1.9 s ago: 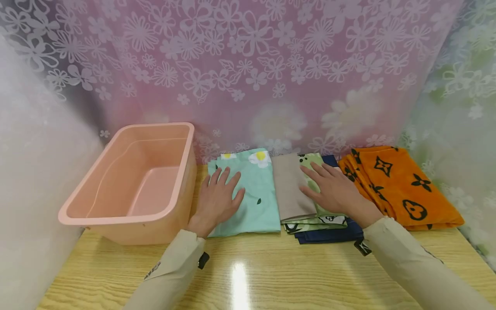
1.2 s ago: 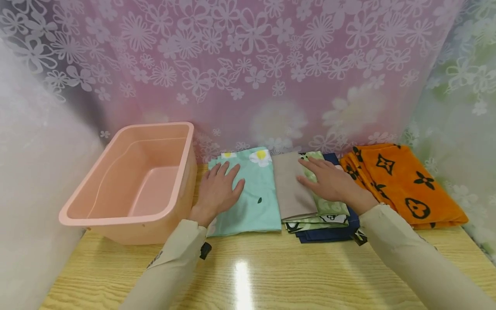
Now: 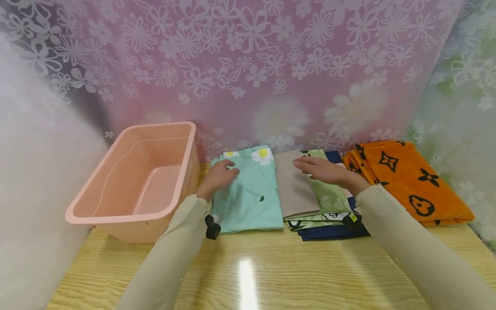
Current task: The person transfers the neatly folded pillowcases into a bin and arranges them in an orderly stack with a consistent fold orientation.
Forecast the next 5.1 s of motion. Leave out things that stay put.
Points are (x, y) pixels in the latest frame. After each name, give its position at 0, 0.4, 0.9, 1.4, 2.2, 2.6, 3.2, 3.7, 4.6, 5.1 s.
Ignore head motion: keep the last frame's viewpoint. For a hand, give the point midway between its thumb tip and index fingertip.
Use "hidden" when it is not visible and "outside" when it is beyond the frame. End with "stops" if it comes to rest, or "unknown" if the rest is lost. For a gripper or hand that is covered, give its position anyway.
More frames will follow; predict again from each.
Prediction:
mint daisy-print pillowcase: (247, 189) (247, 189) (247, 189) (247, 189) (247, 189) (247, 189) (249, 186) (270, 186) (282, 198) (284, 197)
left hand: (243, 167) (237, 168) (228, 172) (223, 179) (225, 181) (225, 184) (231, 179) (247, 176) (253, 184) (254, 180)
right hand: (300, 163) (296, 166) (291, 168) (287, 171) (281, 177) (277, 177) (274, 169) (293, 164) (311, 174) (318, 172)

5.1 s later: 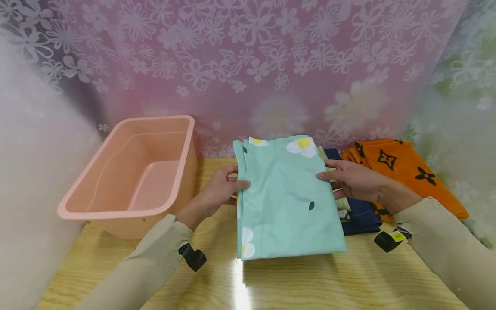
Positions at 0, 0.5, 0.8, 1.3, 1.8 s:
mint daisy-print pillowcase: (286, 195) (282, 180) (273, 172) (249, 160) (214, 149)
left hand: (255, 177) (250, 158) (241, 146) (221, 134) (187, 125)
right hand: (319, 170) (319, 156) (313, 148) (291, 134) (256, 121)

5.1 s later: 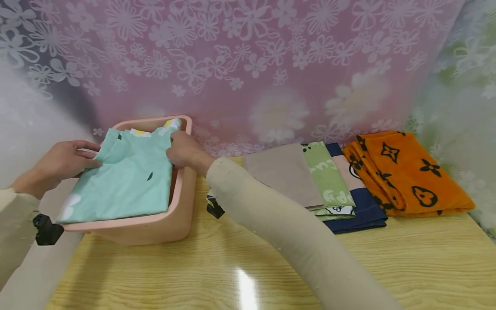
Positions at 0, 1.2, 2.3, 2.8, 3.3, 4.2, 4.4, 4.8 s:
mint daisy-print pillowcase: (129, 177) (148, 190) stops
left hand: (107, 157) (137, 136) (239, 115) (262, 155) (258, 169) (251, 178) stops
right hand: (178, 145) (213, 134) (288, 140) (304, 152) (313, 157) (317, 157) (317, 158) (315, 163)

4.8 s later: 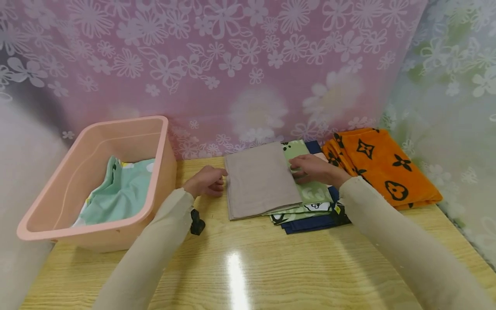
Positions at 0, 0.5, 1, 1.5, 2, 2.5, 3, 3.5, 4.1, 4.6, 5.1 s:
plain beige pillowcase: (261, 181) (261, 181) (260, 180) (260, 179) (260, 180) (260, 173) (261, 170) (261, 171) (252, 167) (223, 150) (185, 147)
left hand: (230, 177) (234, 175) (239, 176) (242, 176) (243, 175) (242, 163) (240, 160) (237, 160) (227, 152) (198, 132) (160, 130)
right hand: (294, 161) (291, 165) (287, 166) (287, 167) (288, 168) (290, 158) (292, 152) (295, 153) (290, 145) (267, 130) (231, 125)

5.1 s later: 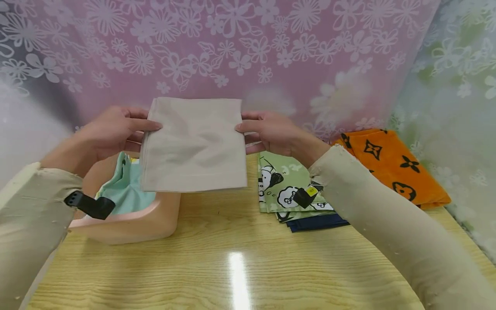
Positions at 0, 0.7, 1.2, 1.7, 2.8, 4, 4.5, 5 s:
plain beige pillowcase: (196, 143) (147, 149) (124, 157) (116, 167) (137, 190) stops
left hand: (172, 126) (123, 130) (102, 138) (92, 153) (93, 148) (194, 128) (230, 141) (257, 161)
right hand: (241, 122) (195, 131) (172, 140) (162, 146) (153, 154) (240, 145) (267, 151) unknown

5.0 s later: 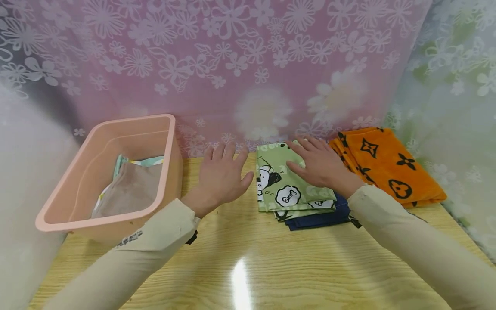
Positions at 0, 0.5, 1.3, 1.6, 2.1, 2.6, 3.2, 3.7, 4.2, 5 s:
green cartoon-print pillowcase: (291, 178) (291, 178) (291, 178) (291, 178) (291, 178) (295, 172) (297, 171) (297, 168) (298, 169) (300, 174)
left hand: (254, 160) (260, 168) (257, 168) (256, 169) (263, 172) (270, 176) (270, 179) (271, 174) (269, 172) (276, 175)

